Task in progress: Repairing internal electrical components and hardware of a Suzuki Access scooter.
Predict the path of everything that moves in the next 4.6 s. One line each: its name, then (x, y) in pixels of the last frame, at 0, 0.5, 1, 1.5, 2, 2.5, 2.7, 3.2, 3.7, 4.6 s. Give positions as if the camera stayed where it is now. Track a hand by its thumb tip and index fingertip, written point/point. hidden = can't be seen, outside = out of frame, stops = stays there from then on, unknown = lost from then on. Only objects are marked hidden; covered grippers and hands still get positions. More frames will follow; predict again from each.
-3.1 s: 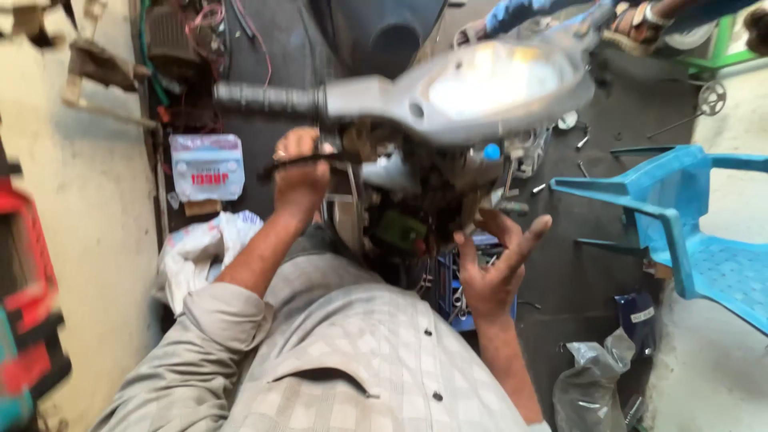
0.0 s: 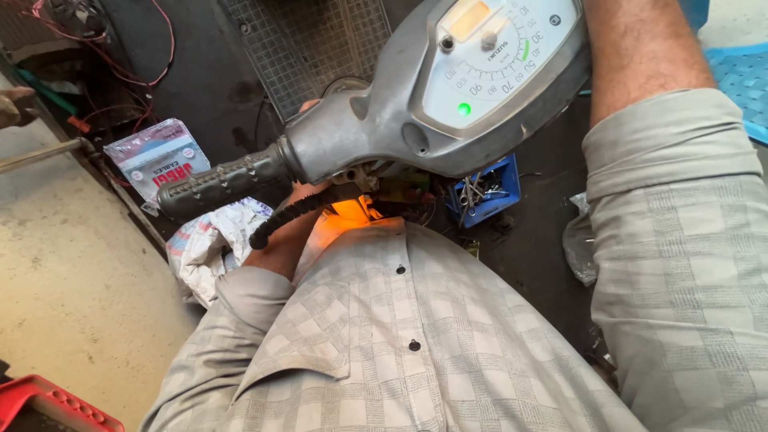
grey scooter handlebar with speedometer: (492, 70) (480, 85) (465, 105) (435, 188) stops
left hand: (342, 165)/(330, 153) (348, 145)/(337, 134) (328, 129)/(311, 119) (302, 109)/(291, 107) (323, 197)/(291, 174) (388, 276)/(376, 255) (388, 272)/(375, 250) (377, 230)/(368, 196) (370, 155)/(360, 150) (362, 151)/(355, 153)

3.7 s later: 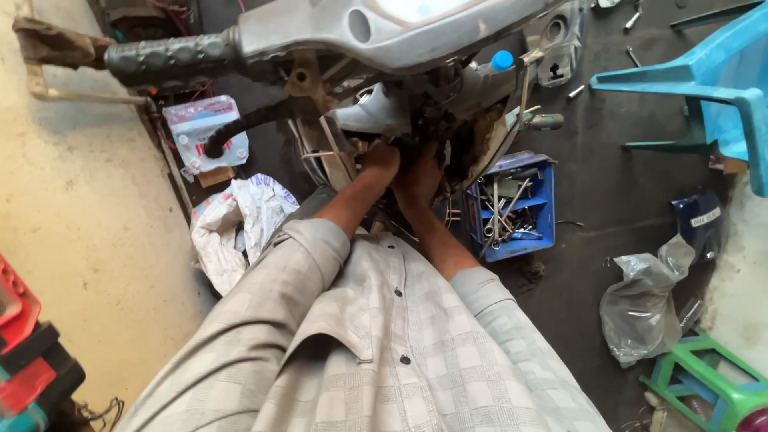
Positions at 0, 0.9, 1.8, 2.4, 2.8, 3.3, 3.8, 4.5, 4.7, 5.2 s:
left hand: (396, 149)/(388, 144) (389, 146)/(383, 149) (409, 154)/(400, 167) (409, 151)/(394, 156) (401, 147)/(395, 154) (391, 141)/(382, 142) (387, 154)/(379, 156) (389, 151)/(387, 155) stops
right hand: (394, 155)/(423, 140) (411, 190)/(419, 180) (402, 176)/(405, 170) (377, 212)/(377, 204) (391, 173)/(407, 159) (408, 179)/(420, 175) (403, 158)/(418, 148) (402, 162)/(414, 146) (400, 160)/(415, 146) (404, 155)/(416, 146)

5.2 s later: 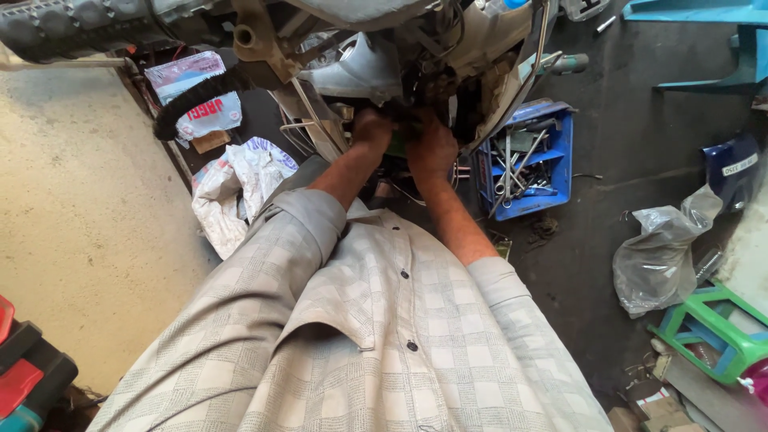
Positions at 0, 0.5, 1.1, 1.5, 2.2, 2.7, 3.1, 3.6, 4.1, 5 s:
left hand: (393, 122)/(388, 121) (392, 123)/(388, 124) (387, 111)/(382, 118) (384, 120)/(377, 119) (368, 120)/(363, 117) (364, 108)/(361, 108) (379, 81)/(367, 67) (374, 69)/(369, 59) (385, 41)/(379, 43) (395, 45)/(385, 52)
right hand: (403, 123)/(416, 112) (408, 123)/(413, 113) (392, 112)/(414, 112) (432, 122)/(430, 111) (477, 191)/(473, 187) (468, 200)/(467, 194) (465, 211)/(467, 203) (459, 214)/(467, 201) (452, 221)/(467, 206) (444, 198)/(463, 183)

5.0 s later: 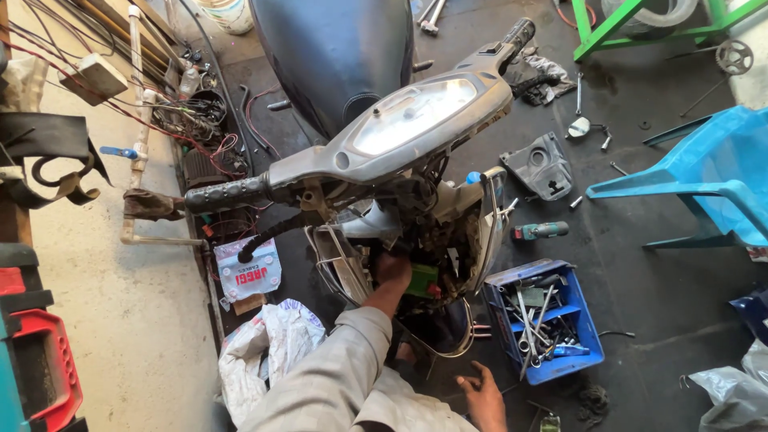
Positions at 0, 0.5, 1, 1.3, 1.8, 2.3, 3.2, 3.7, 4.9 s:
small black electrical component with red and black wires: hidden hidden hidden hidden hidden (517, 393) (464, 316) (487, 344) (460, 355)
left hand: (403, 249)/(396, 254) (403, 250)/(396, 254) (385, 267)/(382, 269) (374, 257)/(373, 256) (374, 250)/(368, 257) (420, 326)/(406, 293) (455, 323)/(459, 300) (488, 370)/(493, 323) (455, 365)/(461, 354)
right hand: (459, 379)/(476, 363) (466, 378)/(483, 363) (472, 383)/(483, 369) (470, 391)/(481, 379) (471, 390)/(481, 380) (525, 335)/(511, 328) (544, 318)/(519, 290) (509, 348)/(515, 340) (473, 374)/(476, 362)

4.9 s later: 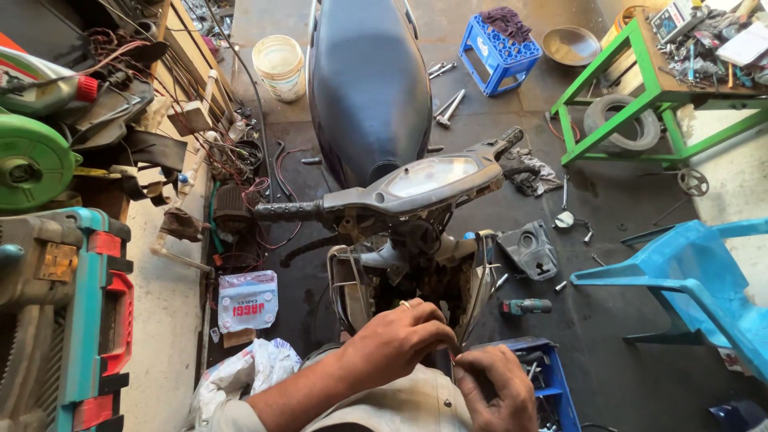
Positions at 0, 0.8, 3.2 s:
left hand: (444, 352)/(451, 342) (452, 347)/(437, 334) (432, 369)/(433, 357)
right hand: (458, 370)/(461, 360) (467, 366)/(470, 345) outside

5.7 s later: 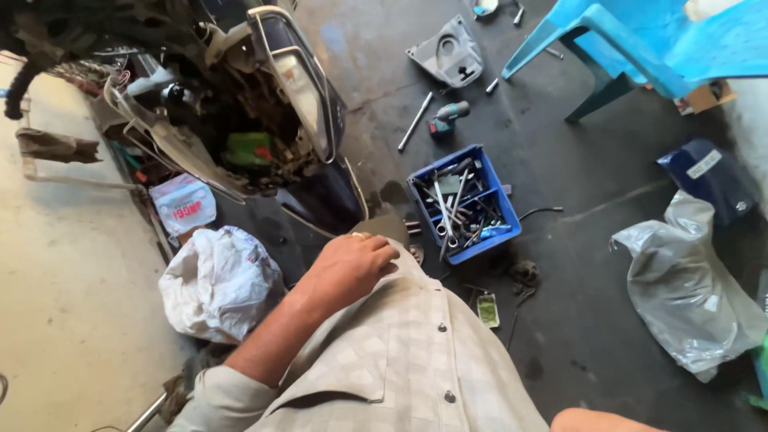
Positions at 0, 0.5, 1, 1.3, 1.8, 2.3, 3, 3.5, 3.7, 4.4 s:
grey scooter handlebar with speedometer: (84, 18) (84, 18) (84, 18) outside (91, 16) outside outside stops
small black electrical component with red and black wires: hidden hidden hidden (422, 37) outside outside outside outside outside outside
left hand: (396, 269)/(393, 259) (400, 213)/(400, 204) (359, 63)/(365, 44) outside outside outside outside outside outside outside

